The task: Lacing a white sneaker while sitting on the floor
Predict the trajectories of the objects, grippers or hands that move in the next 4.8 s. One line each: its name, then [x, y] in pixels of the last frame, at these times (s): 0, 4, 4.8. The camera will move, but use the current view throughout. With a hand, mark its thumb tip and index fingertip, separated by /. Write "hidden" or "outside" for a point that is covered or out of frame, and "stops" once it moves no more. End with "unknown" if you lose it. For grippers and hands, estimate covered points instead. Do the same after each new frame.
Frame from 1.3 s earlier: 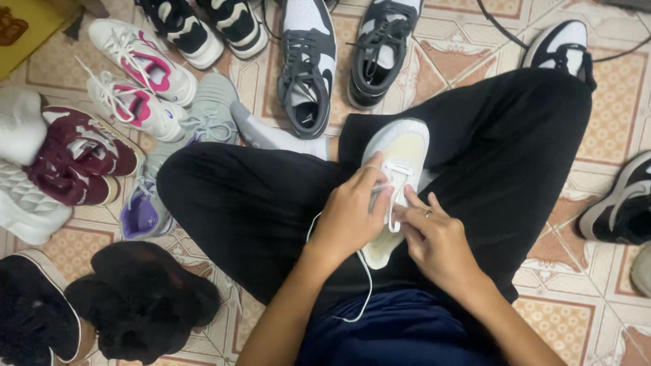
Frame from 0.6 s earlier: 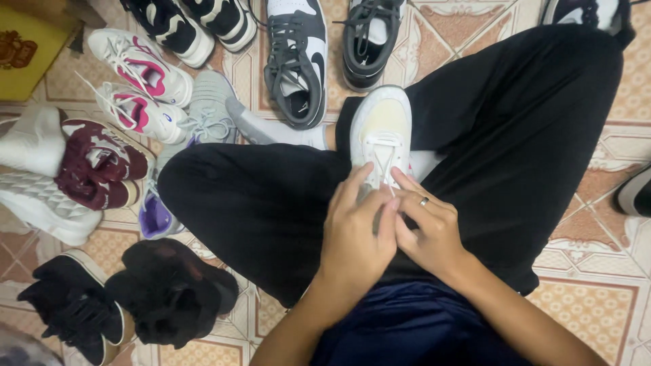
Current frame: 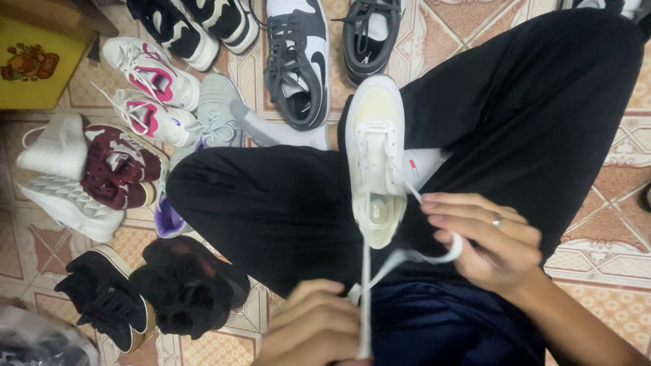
white sneaker: [376, 161] [355, 154] [344, 153]
white shoelace: [392, 259] [419, 123] [354, 112]
left hand: [371, 356]/[364, 353] [381, 183]/[357, 145] [380, 187]/[360, 154]
right hand: [432, 230]/[432, 221] outside [370, 132]/[385, 132]

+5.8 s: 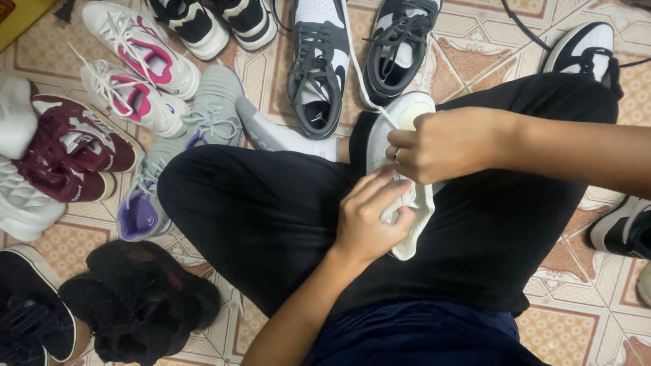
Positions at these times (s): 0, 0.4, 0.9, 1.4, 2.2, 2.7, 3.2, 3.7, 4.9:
white sneaker: [402, 175] [406, 179] [404, 178] [409, 177] [416, 178] [414, 174] [412, 168] [402, 172] [398, 174]
white shoelace: [391, 122] [388, 116] [385, 116] [390, 116] [393, 116] [400, 120] [404, 134] [386, 143] [417, 187]
left hand: [400, 201]/[410, 185] [400, 203]/[410, 188] [398, 201]/[408, 188] [396, 199]/[406, 189] [398, 194]/[407, 185] [400, 184]/[405, 181] [395, 163]/[391, 139] [380, 157]/[384, 138] [370, 163]/[382, 145]
right hand: [411, 157]/[416, 161] [407, 148]/[417, 155] [408, 145]/[420, 154] [408, 149]/[416, 154] [411, 147]/[418, 154] [412, 150]/[414, 153] [414, 154]/[421, 147] [393, 159]/[393, 148] [466, 252]/[472, 259]

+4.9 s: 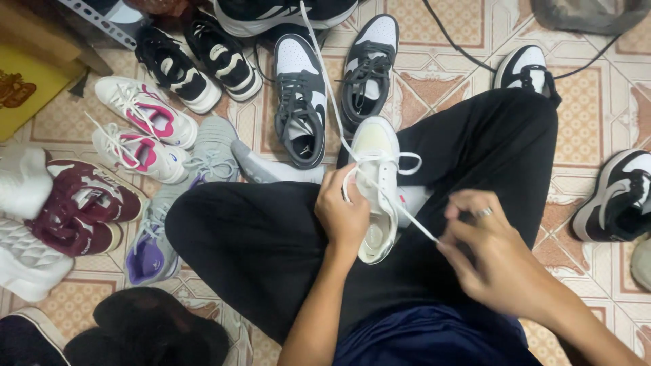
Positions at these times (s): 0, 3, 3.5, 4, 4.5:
white sneaker: [374, 188] [416, 176] stops
white shoelace: [392, 196] [426, 174] [451, 177] [468, 182] [409, 158]
left hand: [350, 182]/[357, 165] [451, 158]/[435, 177] [496, 168]/[481, 188] [510, 179]/[500, 189] [423, 145]/[409, 163]
right hand: [442, 248]/[449, 254] [595, 215]/[593, 196] [433, 187]/[429, 169] [460, 177]/[447, 167] [410, 163]/[412, 155]

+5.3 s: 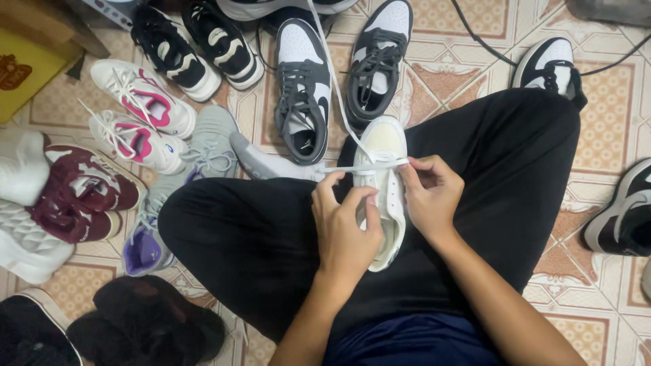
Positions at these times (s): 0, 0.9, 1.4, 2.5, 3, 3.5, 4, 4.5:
white sneaker: [380, 191] [384, 186] [386, 184] [395, 190] [400, 187] stops
white shoelace: [371, 167] [377, 164] [382, 166] [394, 173] [400, 175] [405, 177] [404, 168] [389, 159]
left hand: [370, 202]/[372, 195] [400, 209]/[401, 198] [411, 209]/[411, 199] [426, 213]/[429, 207] [429, 214]/[437, 205] [430, 221]/[435, 210] [426, 195]/[426, 189] [423, 188]/[417, 187]
right hand: [402, 163]/[408, 164] [411, 162]/[417, 166] [415, 172]/[423, 174] [426, 180]/[431, 182] [428, 183]/[435, 178] [428, 189]/[434, 181] [428, 191]/[437, 181] [429, 190]/[431, 180]

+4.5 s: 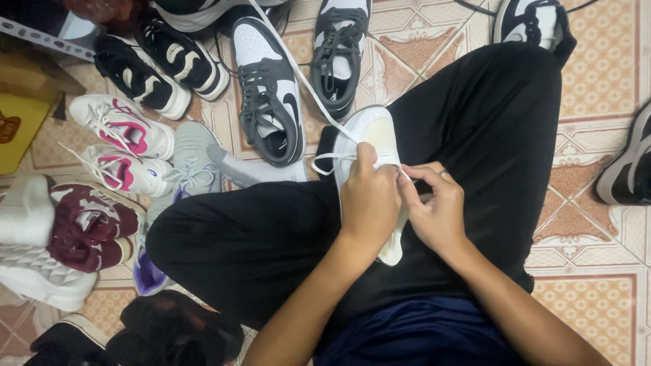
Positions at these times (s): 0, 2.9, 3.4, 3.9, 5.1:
white sneaker: [371, 181] [363, 185] [353, 184] stops
white shoelace: [356, 153] hidden [347, 238] [371, 249] [343, 197]
right hand: [403, 178]/[403, 167] [394, 180]/[391, 169] [360, 208]/[358, 198] [391, 199]/[381, 200] [324, 314]/[309, 306]

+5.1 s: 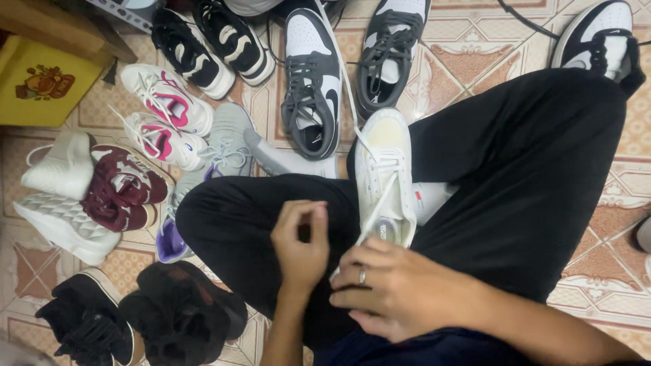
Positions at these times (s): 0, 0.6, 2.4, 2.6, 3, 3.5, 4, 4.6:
white sneaker: [384, 183] [383, 191] [384, 184] [382, 179] [393, 184] [403, 190] [414, 194] [403, 180]
white shoelace: [379, 203] [373, 158] [386, 156] [386, 157] [398, 165] [426, 171] [442, 175] [464, 181]
left hand: [317, 208]/[326, 208] [388, 227]/[363, 194] unknown
right hand: [346, 314]/[331, 303] [375, 150]/[372, 141] [395, 161]/[397, 163] [398, 160]/[400, 162] [401, 156]/[410, 155] [468, 132]/[492, 151] unknown

